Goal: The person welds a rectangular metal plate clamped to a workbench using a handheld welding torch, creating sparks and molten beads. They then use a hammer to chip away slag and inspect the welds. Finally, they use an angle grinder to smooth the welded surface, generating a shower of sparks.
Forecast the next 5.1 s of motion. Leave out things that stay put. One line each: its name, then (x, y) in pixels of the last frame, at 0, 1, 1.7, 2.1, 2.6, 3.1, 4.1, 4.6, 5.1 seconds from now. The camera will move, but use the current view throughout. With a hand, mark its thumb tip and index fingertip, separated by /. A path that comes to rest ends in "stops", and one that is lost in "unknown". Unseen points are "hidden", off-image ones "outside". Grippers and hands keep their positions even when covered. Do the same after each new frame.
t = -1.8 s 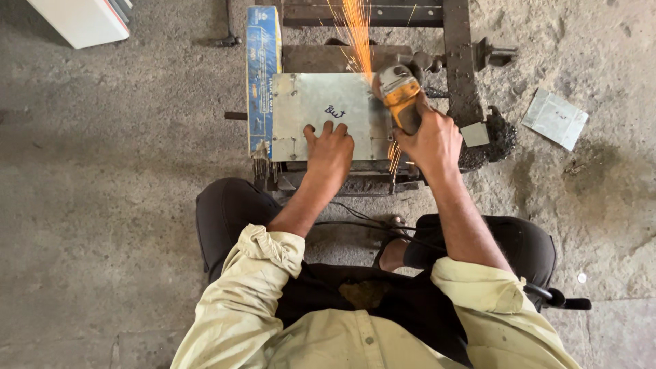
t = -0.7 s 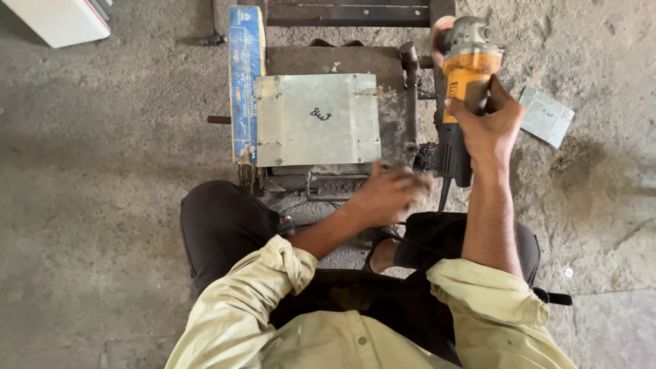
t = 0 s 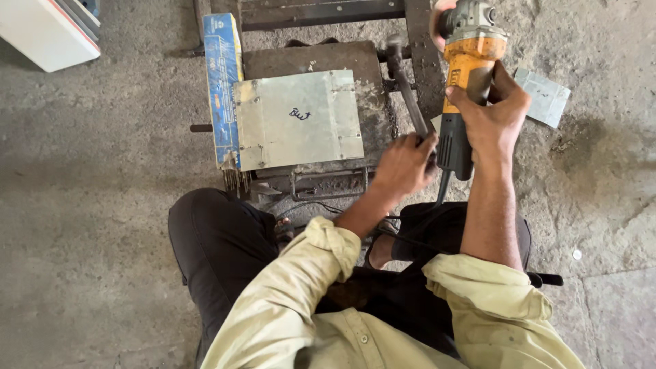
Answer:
orange and black angle grinder: (468, 80) (383, 91) (379, 95) (385, 90) (357, 78) (376, 127) (385, 131) stops
left hand: (431, 162)/(429, 136) (313, 145)/(305, 136) (311, 148)/(306, 141) (306, 143)/(308, 141) (307, 152)/(310, 146) (304, 147)/(308, 134) (317, 142)/(297, 102) stops
right hand: (454, 92)/(485, 64) (377, 124)/(403, 86) (374, 127)/(400, 88) (376, 122)/(404, 84) (352, 109)/(374, 73) (373, 157)/(398, 116) (380, 164)/(406, 123) stops

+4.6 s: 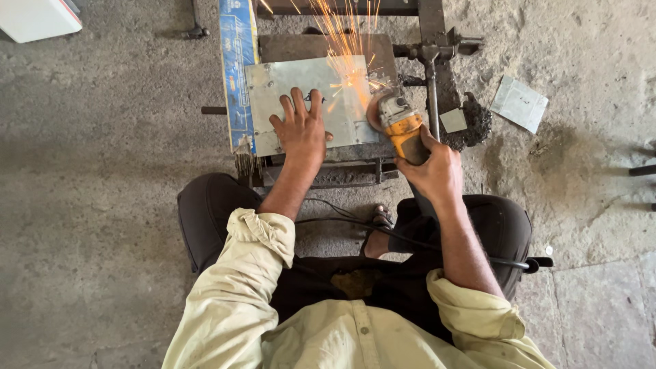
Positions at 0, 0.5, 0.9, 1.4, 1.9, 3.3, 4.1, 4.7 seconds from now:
orange and black angle grinder: (405, 131) (406, 135) (395, 144) (406, 119) (320, 90) (295, 91) (331, 114) (335, 121)
left hand: (329, 137)/(314, 96) (330, 137)/(314, 96) (332, 135)/(313, 95) (334, 137)/(329, 124) (367, 151)/(356, 140) (372, 159)/(361, 143) (376, 178)/(367, 163) (382, 178)/(368, 158)
right hand: (399, 161)/(429, 125) (398, 162)/(427, 126) (392, 176)/(418, 135) (399, 151)/(426, 111) (327, 120)/(339, 82) (311, 124)/(315, 76) (346, 147)/(351, 100) (350, 152)/(347, 103)

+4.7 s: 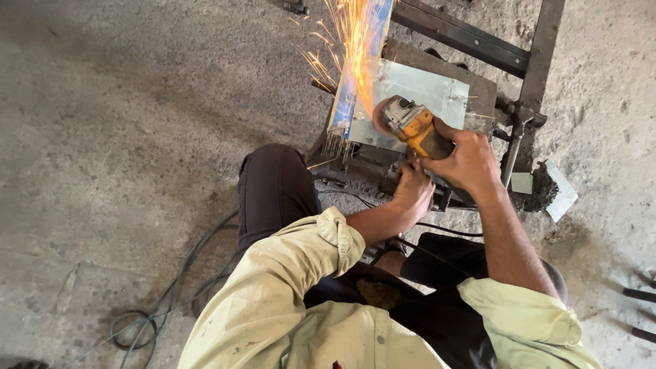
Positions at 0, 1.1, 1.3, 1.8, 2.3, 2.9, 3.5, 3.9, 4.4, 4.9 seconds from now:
orange and black angle grinder: (420, 130) (392, 120) (414, 123) (418, 139) (411, 145) (416, 121) (511, 178) (492, 179) (488, 167) (150, 2)
left hand: (425, 199)/(418, 177) (427, 200)/(415, 179) (426, 194)/(413, 171) (432, 198)/(420, 173) (431, 198)/(419, 176) (431, 194)/(419, 172) (471, 238)/(461, 221) (446, 241)/(442, 220) (458, 222)/(455, 175) (182, 91)/(127, 49)
right hand: (423, 162)/(437, 118) (399, 153)/(411, 109) (414, 158)/(431, 113) (420, 170)/(432, 126) (417, 175)/(427, 130) (415, 155)/(435, 112) (510, 183)/(521, 170) (500, 194)/(528, 179) (490, 203)/(508, 172) (444, 193)/(449, 170)

